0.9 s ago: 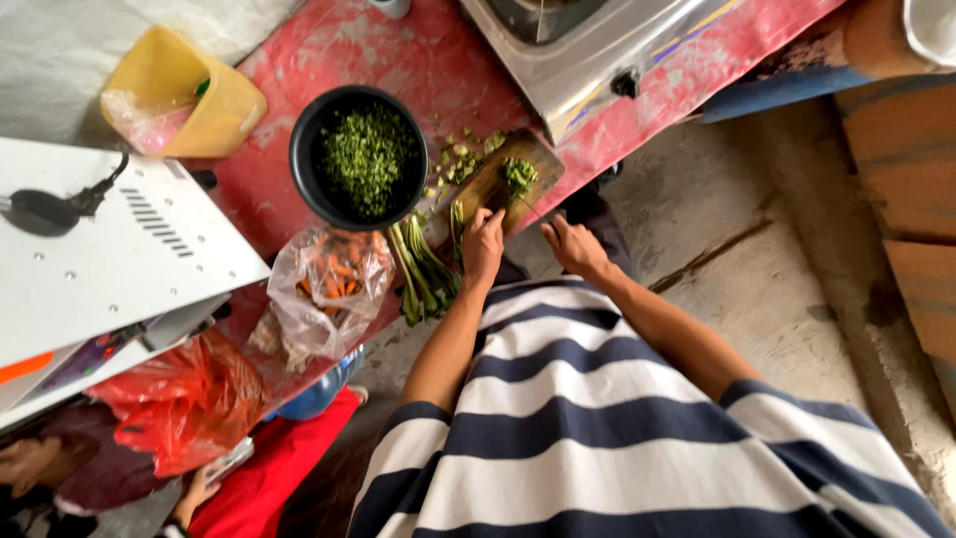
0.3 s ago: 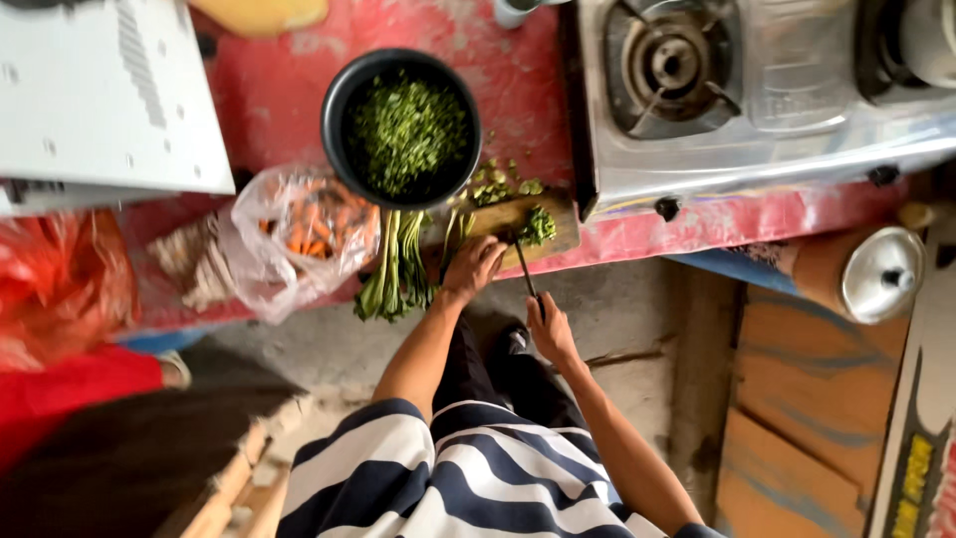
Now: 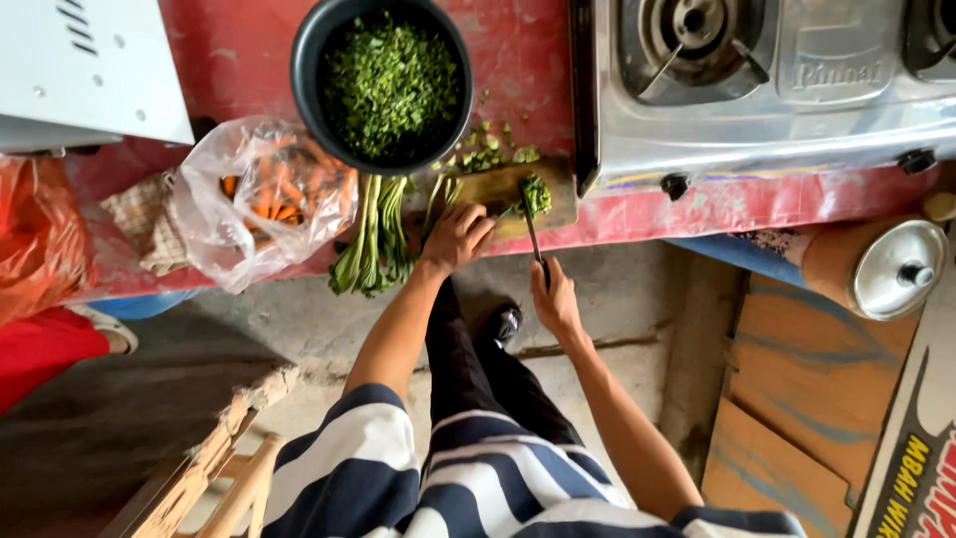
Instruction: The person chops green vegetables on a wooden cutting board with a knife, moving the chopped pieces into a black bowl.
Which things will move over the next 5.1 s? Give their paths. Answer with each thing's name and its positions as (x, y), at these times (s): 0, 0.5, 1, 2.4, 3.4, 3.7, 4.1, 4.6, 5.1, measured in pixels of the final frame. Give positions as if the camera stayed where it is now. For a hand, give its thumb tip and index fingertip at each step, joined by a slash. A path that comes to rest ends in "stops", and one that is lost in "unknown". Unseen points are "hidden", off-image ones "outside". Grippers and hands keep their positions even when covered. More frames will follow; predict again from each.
black-handled kitchen knife: (535, 244) (524, 249) (519, 233) (513, 239) (517, 245) (517, 236) (512, 240) (516, 235) (513, 223)
right hand: (535, 261)/(539, 273) (523, 274)/(525, 273) (521, 261)/(526, 266) (515, 266)/(521, 276) (521, 275)/(526, 282) (520, 262)/(529, 273) (514, 269)/(524, 278) (519, 266)/(528, 278) (518, 256)/(528, 263)

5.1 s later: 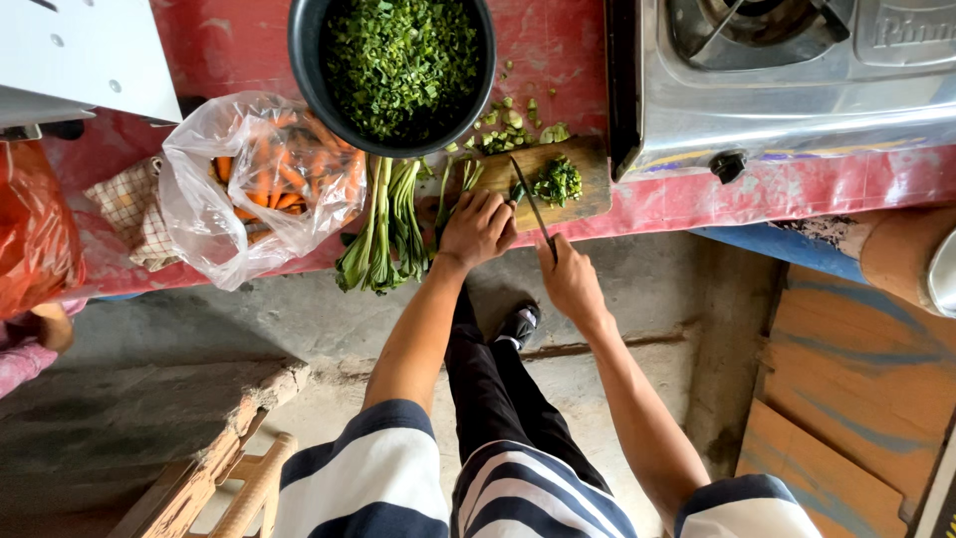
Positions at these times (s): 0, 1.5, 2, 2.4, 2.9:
black-handled kitchen knife: (535, 211) (522, 216) (550, 232) (545, 228) (538, 231)
left hand: (510, 215)/(502, 213) (507, 222)/(504, 212) (509, 210)/(511, 194) (498, 217)/(511, 183) (493, 243)/(503, 195)
right hand: (541, 246)/(552, 255) (526, 250)/(536, 257) (551, 258)/(557, 273) (544, 263)/(543, 272) (538, 261)/(547, 269)

